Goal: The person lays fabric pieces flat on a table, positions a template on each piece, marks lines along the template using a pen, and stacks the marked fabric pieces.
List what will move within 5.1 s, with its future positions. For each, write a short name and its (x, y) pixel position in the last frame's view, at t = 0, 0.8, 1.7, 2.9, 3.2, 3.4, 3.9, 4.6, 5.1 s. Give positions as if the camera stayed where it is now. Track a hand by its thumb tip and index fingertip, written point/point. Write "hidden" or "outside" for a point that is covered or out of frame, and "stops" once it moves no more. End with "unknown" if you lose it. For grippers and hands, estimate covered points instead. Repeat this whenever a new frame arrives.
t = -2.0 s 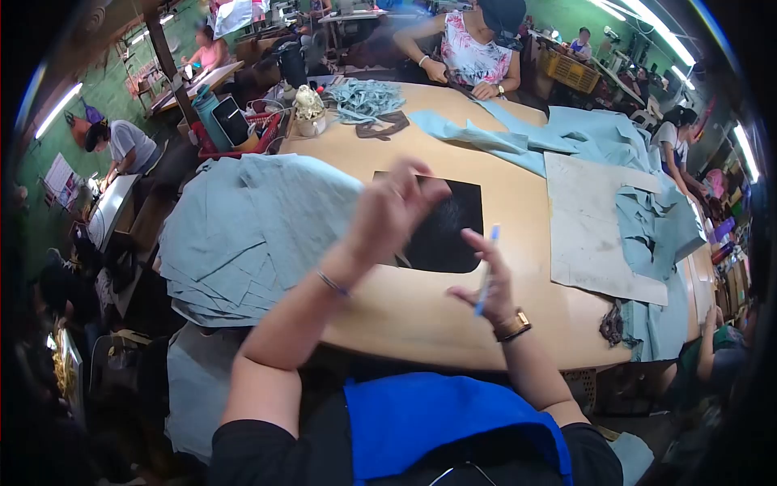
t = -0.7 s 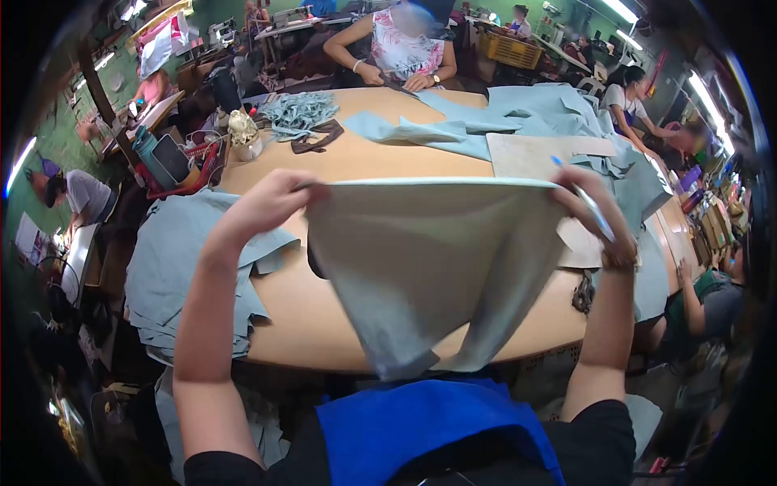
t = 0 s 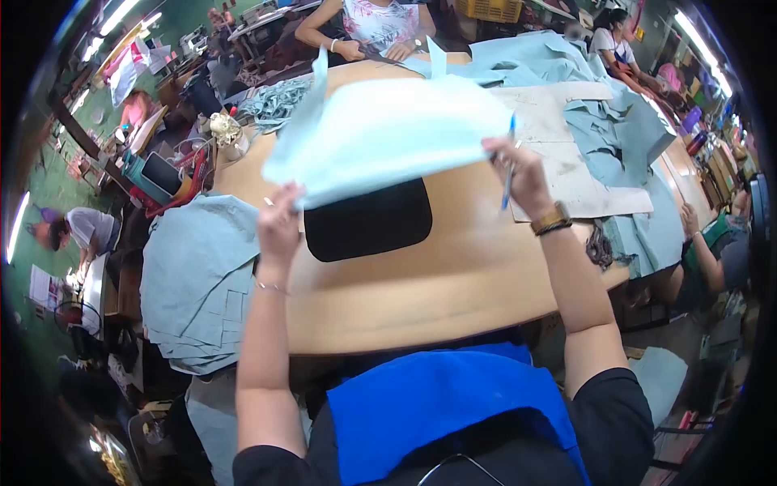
blue ballpoint pen: (509, 163) (566, 241) (604, 156) (521, 202) (514, 203) (513, 200) (511, 194) (518, 201) (530, 185)
cardboard bag template: (554, 156) (554, 156) (548, 131) (413, 245) (411, 240) stops
light blue fabric piece: (388, 136) (413, 243) (499, 140) stops
left hand: (294, 207)/(301, 189) (344, 320)/(338, 305) (359, 294)/(335, 261) (316, 251)/(308, 239) (313, 246)/(302, 235) (313, 244)/(301, 233) (314, 245)/(297, 230) (315, 247)/(299, 233) (359, 220)/(350, 201)
right hand: (493, 159)/(488, 150) (556, 228)/(565, 233) (587, 138)/(592, 136) (498, 202)/(506, 185) (492, 203)/(502, 185) (490, 204)/(504, 187) (491, 203)/(504, 188) (500, 200)/(507, 188) (517, 164)/(503, 167)

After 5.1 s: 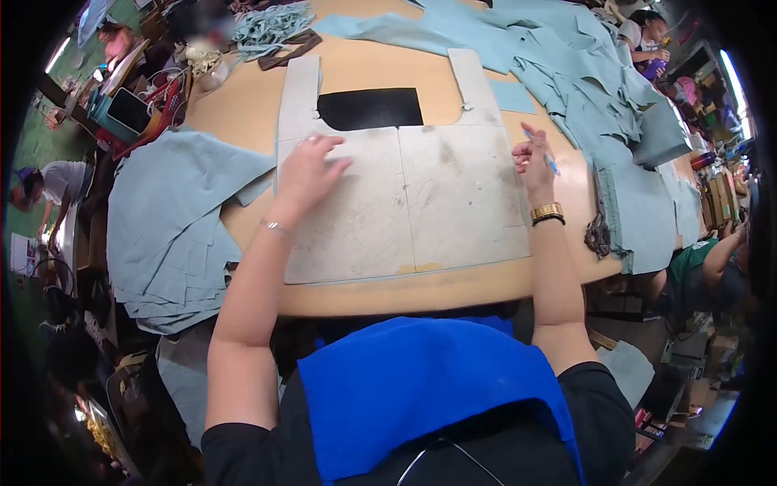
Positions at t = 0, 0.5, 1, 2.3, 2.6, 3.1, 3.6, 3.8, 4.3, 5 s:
blue ballpoint pen: (545, 154) (467, 125) (430, 123) (500, 110) (499, 110) (498, 110) (498, 107) (438, 95) (345, 100) (343, 103)
left hand: (347, 164)/(338, 141) (382, 158)/(379, 131) (382, 160)/(373, 143) unknown
right hand: (537, 129)/(518, 129) (442, 125)/(439, 120) (408, 128)/(411, 129) (479, 108)/(480, 110) (476, 109)/(478, 112) (474, 109)/(476, 112) (476, 105)/(477, 107) (411, 97)/(411, 98) (325, 114)/(330, 113) (323, 115)/(327, 115)

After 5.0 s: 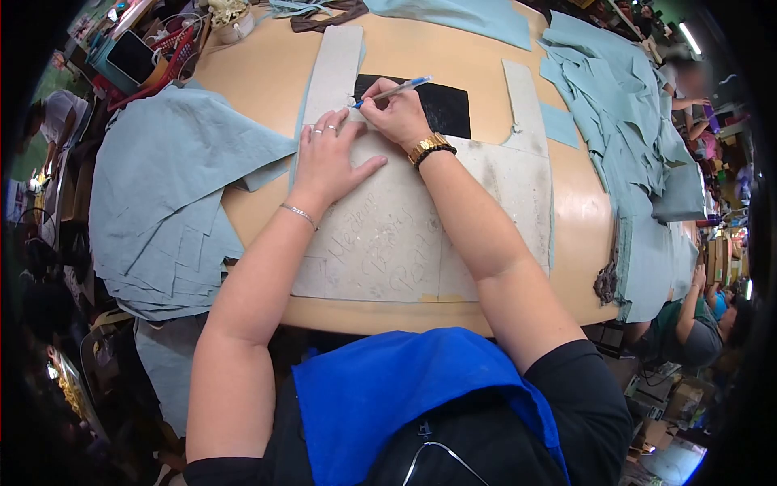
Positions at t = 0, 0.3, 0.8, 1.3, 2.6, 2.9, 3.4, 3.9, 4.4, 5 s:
blue ballpoint pen: (390, 92) (414, 90) (593, 239) (663, 311) (551, 139) (550, 139) (572, 152) (560, 198) (560, 201) (553, 197)
cardboard bag template: (431, 211) (431, 211) (491, 243) (602, 202) (617, 203) stops
light blue fabric piece: (565, 127) (565, 127) (565, 127) (565, 127) (565, 127) (565, 127) (434, 218) (123, 385) (171, 378) (169, 404)
left hand: (380, 160)/(359, 128) (380, 160)/(358, 127) (445, 217)/(423, 167) (330, 187)/(286, 159) (343, 187)/(341, 174) (342, 187)/(340, 172) (334, 187)/(336, 168) (69, 307)/(49, 282) (175, 429)/(160, 430) (192, 225)/(171, 196)
right hand: (364, 102)/(367, 101) (386, 93)/(386, 92) (584, 229)/(592, 223) (667, 280)/(670, 275) (525, 133)/(525, 137) (525, 133)/(526, 136) (556, 132)/(552, 130) (550, 170)/(541, 162) (549, 169)/(541, 162) (546, 175)/(539, 170)

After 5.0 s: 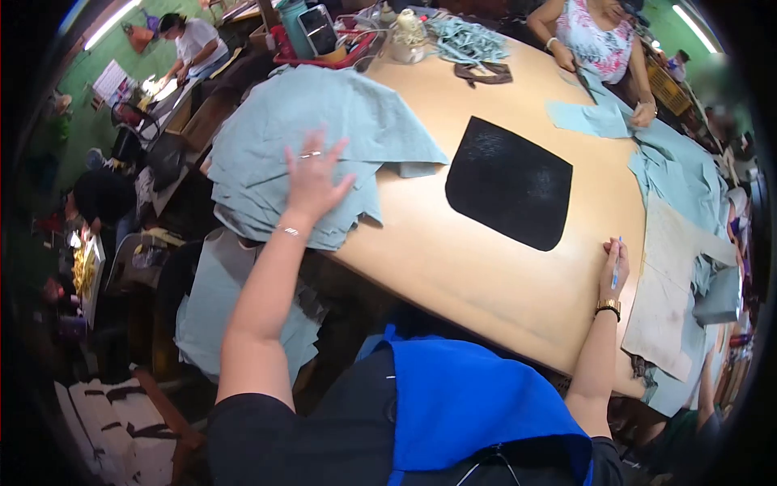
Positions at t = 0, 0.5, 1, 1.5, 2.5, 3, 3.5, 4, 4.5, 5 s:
blue ballpoint pen: (617, 264) (601, 238) (582, 202) (538, 235) (737, 310) (716, 143) (613, 264) (586, 339) (645, 359) (670, 354)
light blue fabric piece: (310, 122) (328, 109) (408, 137) (423, 148) (570, 186) (607, 50) (544, 174) (524, 240) (520, 246) (520, 246)
left hand: (349, 174)/(346, 143) (442, 92)/(445, 83) (514, 160)/(514, 153) (518, 178)/(523, 171) (495, 64)/(476, 67) outside (468, 192)/(478, 185) (431, 262)/(446, 256) (446, 234)/(442, 211) (451, 242)/(443, 215)
right hand: (615, 243)/(611, 240) (607, 213)/(601, 202) (573, 180)/(572, 180) (514, 232)/(525, 217) (728, 224)/(730, 217) (729, 117)/(720, 108) (612, 256)/(612, 246) (581, 331)/(585, 323) (652, 344)/(662, 355) (662, 355)/(665, 364)

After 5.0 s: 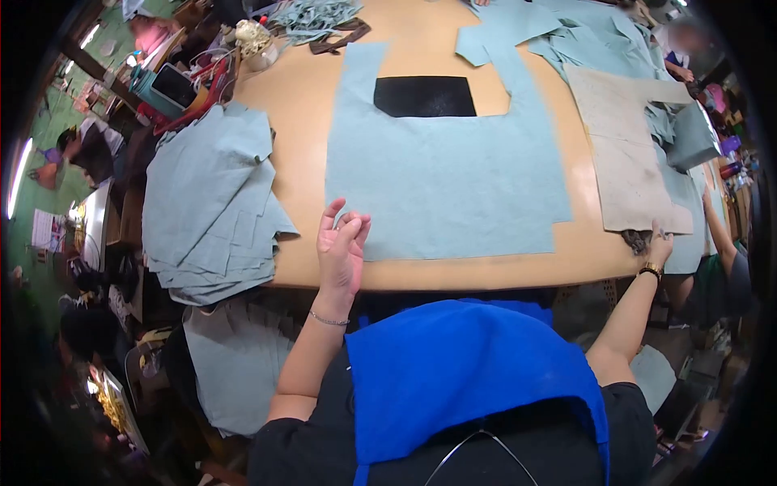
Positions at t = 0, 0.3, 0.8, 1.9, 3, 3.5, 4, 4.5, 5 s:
blue ballpoint pen: (663, 218) (681, 208) (720, 183) (577, 178) (572, 170) (574, 181) (580, 179) (587, 155) (530, 126)
cardboard bag template: (625, 148) (619, 141) (658, 110) (461, 182) (456, 180) (452, 174) (454, 173) (457, 172) (451, 180)
left hand: (358, 221)/(341, 198) (374, 224)/(363, 202) (384, 208)/(392, 197) (347, 167)/(333, 153) (341, 164)/(325, 148) (338, 163)/(324, 148) (344, 164)/(326, 149) (399, 139)/(393, 116) (430, 140)/(429, 117)
right hand: (656, 219)/(664, 225) (675, 209)/(673, 207) (706, 130)/(707, 117) (554, 169)/(565, 153) (552, 166)/(563, 155) (557, 171)/(564, 160) (556, 169)/(562, 158) (578, 135)/(564, 134) (504, 122)/(502, 119)

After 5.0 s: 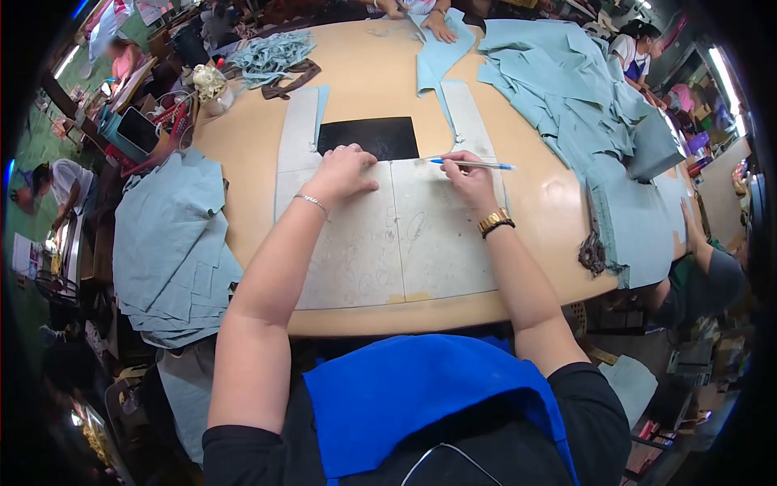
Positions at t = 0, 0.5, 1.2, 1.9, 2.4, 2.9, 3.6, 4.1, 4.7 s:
blue ballpoint pen: (472, 164) (423, 153) (427, 149) (421, 155) (420, 154) (398, 139) (343, 136) (422, 126) (487, 137)
left hand: (372, 187)/(370, 163) (372, 188)/(373, 163) (375, 186)/(373, 169) (358, 201)/(337, 171) (358, 200)/(337, 171) (361, 200)/(330, 168) (360, 200)/(321, 160) (361, 200)/(331, 168) (361, 201)/(332, 168)
right hand: (445, 163)/(443, 160) (404, 156)/(407, 153) (397, 153)/(398, 148) (397, 160)/(401, 160) (398, 159)/(401, 160) (375, 143)/(375, 140) (321, 149)/(325, 147) (397, 125)/(398, 127) (466, 140)/(468, 142)

